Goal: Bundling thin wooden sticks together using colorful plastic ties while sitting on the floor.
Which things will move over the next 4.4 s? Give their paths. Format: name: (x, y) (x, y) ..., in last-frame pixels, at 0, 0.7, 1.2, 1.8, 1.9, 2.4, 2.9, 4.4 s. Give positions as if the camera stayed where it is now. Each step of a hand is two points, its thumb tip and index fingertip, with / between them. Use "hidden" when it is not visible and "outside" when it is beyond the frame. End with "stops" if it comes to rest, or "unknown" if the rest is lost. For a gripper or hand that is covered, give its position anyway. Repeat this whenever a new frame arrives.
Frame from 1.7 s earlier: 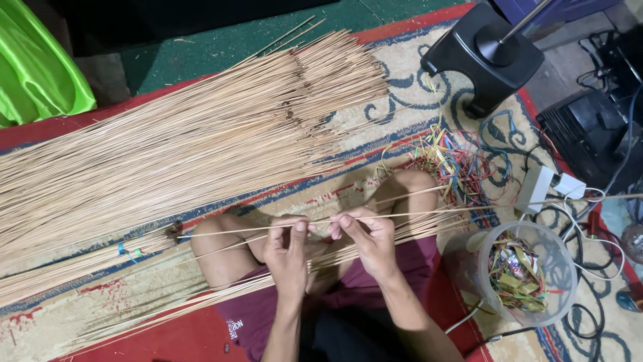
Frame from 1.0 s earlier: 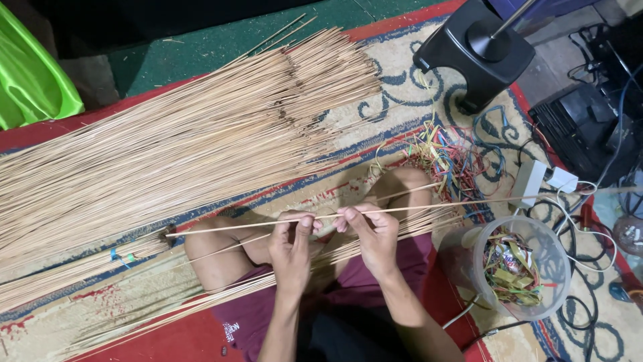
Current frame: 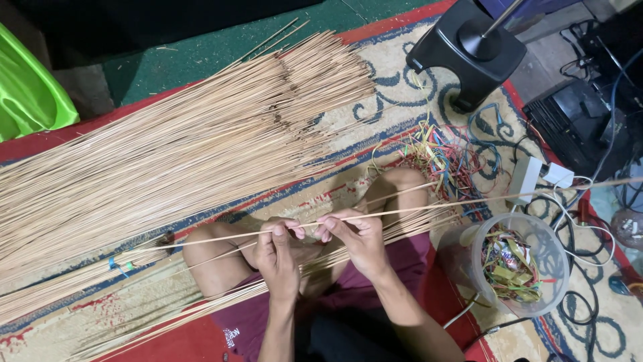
thin wooden stick: (382, 213) (338, 219) (327, 220) (322, 218) (323, 220) (318, 218) (300, 227) (272, 231)
left hand: (278, 227)/(294, 226) (268, 238)/(269, 232) (267, 235)/(279, 231) (291, 220)/(298, 220) (292, 221)/(301, 222) (267, 224)/(281, 226) (272, 228)/(288, 228) (250, 225)/(266, 234)
right hand: (326, 221)/(318, 221) (338, 215)/(328, 221) (336, 213)/(330, 222) (343, 207)/(335, 202) (331, 213)/(326, 212) (346, 204)/(338, 207) (330, 212)/(322, 217) (358, 204)/(352, 210)

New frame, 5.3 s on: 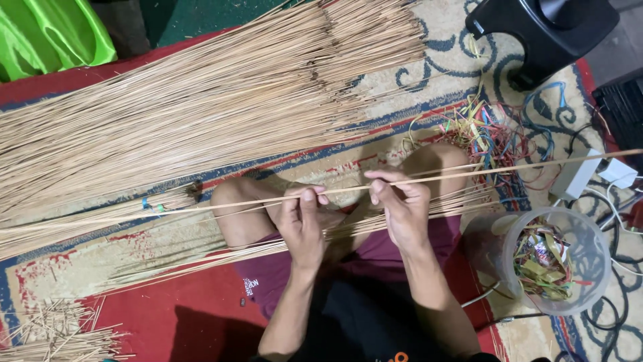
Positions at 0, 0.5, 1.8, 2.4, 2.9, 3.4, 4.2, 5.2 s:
thin wooden stick: (316, 193) (291, 193) (255, 194) (229, 210) (220, 205) (221, 203) (297, 198) (307, 199)
left hand: (307, 189)/(323, 188) (299, 184)/(313, 185) (300, 183)/(309, 178) (307, 191)/(319, 191) (294, 194)/(306, 188) (288, 193)/(300, 188) (223, 209)/(230, 223) (260, 148)/(258, 148)
right hand: (373, 184)/(369, 175) (388, 172)/(383, 167) (401, 167)/(392, 167) (374, 183)/(363, 186) (408, 179)/(380, 181) (379, 193)/(386, 168) (462, 163)/(464, 157) (340, 114)/(340, 117)

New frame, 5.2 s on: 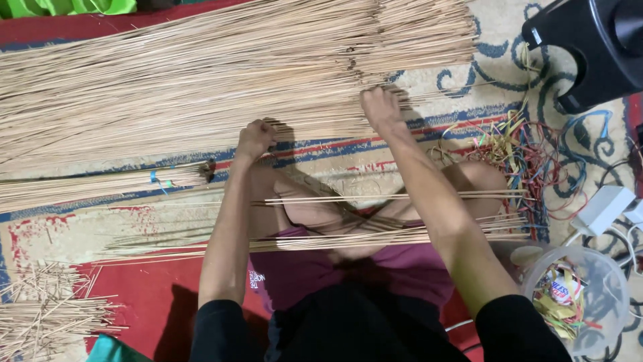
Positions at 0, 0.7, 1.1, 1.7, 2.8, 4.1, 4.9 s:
thin wooden stick: hidden (272, 109) (373, 150) (504, 197) (527, 244) (516, 265) (528, 242)
left hand: (280, 133)/(276, 132) (212, 108)/(225, 104) (322, 147)/(344, 153) (334, 187)/(354, 188) (342, 242)/(353, 235) (381, 232)/(368, 240) (365, 248)/(370, 231)
right hand: (369, 108)/(367, 112) (487, 90)/(485, 91) (464, 138)/(468, 121) (446, 189)/(438, 191) (460, 235)/(442, 232) (440, 247)/(425, 243) (469, 225)/(455, 224)

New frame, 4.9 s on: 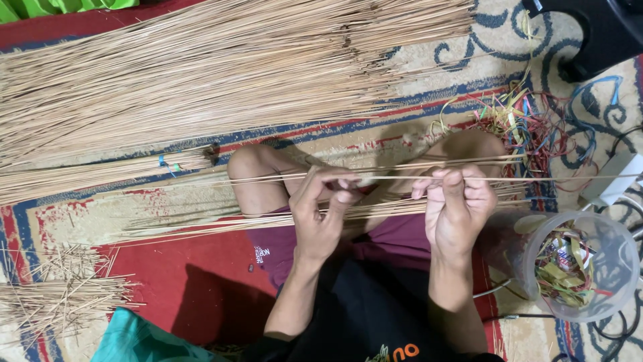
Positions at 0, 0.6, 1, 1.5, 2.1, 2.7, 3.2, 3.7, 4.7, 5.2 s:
thin wooden stick: (507, 179) (510, 174) (480, 150) (497, 175) (495, 162) (496, 171) (507, 185) (505, 189) (512, 170) (507, 168)
left hand: (347, 190)/(355, 179) (357, 188)/(367, 193) (379, 200)/(388, 206) (344, 184)/(350, 183) (354, 195)/(366, 199) (354, 196)/(363, 199) (368, 198)/(368, 191) (372, 188)/(372, 188) (373, 185)/(362, 181) (356, 172)/(354, 167)
right hand: (455, 175)/(443, 176) (392, 186)/(389, 183) (418, 174)/(402, 191) (403, 182)/(388, 182) (395, 196)/(392, 192) (444, 186)/(399, 198) (435, 186)/(414, 188) (424, 189)/(406, 190) (418, 175)/(398, 178) (422, 171)/(402, 173)

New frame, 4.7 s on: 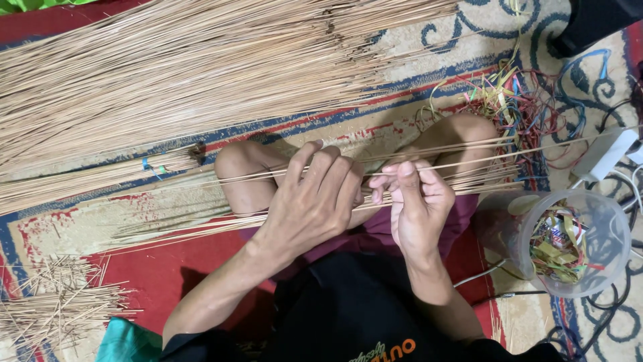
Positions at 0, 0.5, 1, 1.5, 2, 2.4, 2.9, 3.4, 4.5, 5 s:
thin wooden stick: (502, 156) (497, 154) (496, 164) (493, 194) (478, 175) (482, 173) (465, 166) (429, 164) (355, 160) (309, 168)
left hand: (359, 181)/(348, 176) (340, 168)/(339, 162) (357, 180)/(359, 177) (353, 163)/(341, 183) (348, 187)/(338, 168) (323, 171)/(335, 175) (315, 166)/(333, 168) (326, 168)/(341, 171) (306, 157)/(323, 156) (304, 165)/(327, 167)
right hand: (407, 165)/(387, 169) (410, 161)/(390, 164) (407, 168)/(387, 172) (400, 183)/(381, 182) (415, 175)/(396, 177) (375, 168)/(367, 159) (380, 161)/(373, 145) (371, 163)/(369, 149) (384, 153)/(388, 135) (378, 161)/(376, 148)

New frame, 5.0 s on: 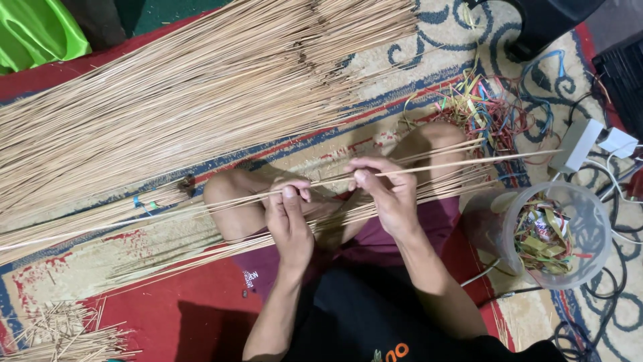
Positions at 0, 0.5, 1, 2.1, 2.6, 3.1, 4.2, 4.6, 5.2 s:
thin wooden stick: (291, 188) (256, 194) (229, 206) (299, 189) (296, 191) (301, 186) (301, 186) (301, 186) hidden
thin wooden stick: hidden hidden hidden hidden hidden hidden (208, 115) (256, 124) (342, 161)
left hand: (286, 186)/(307, 185) (277, 187)/(296, 188) (301, 182)/(321, 182) (206, 210)/(210, 205) (213, 211)/(227, 216) (219, 171)/(228, 181) (182, 125)/(194, 122) (160, 134)/(175, 135) (240, 181)/(256, 173)
right hand: (355, 175)/(352, 163) (367, 170)/(360, 168) (405, 149)/(396, 153) (490, 137)/(499, 131) (469, 145)/(478, 136) (423, 112)/(421, 108) (369, 74)/(368, 67) (488, 77)/(495, 68) (414, 139)/(409, 143)

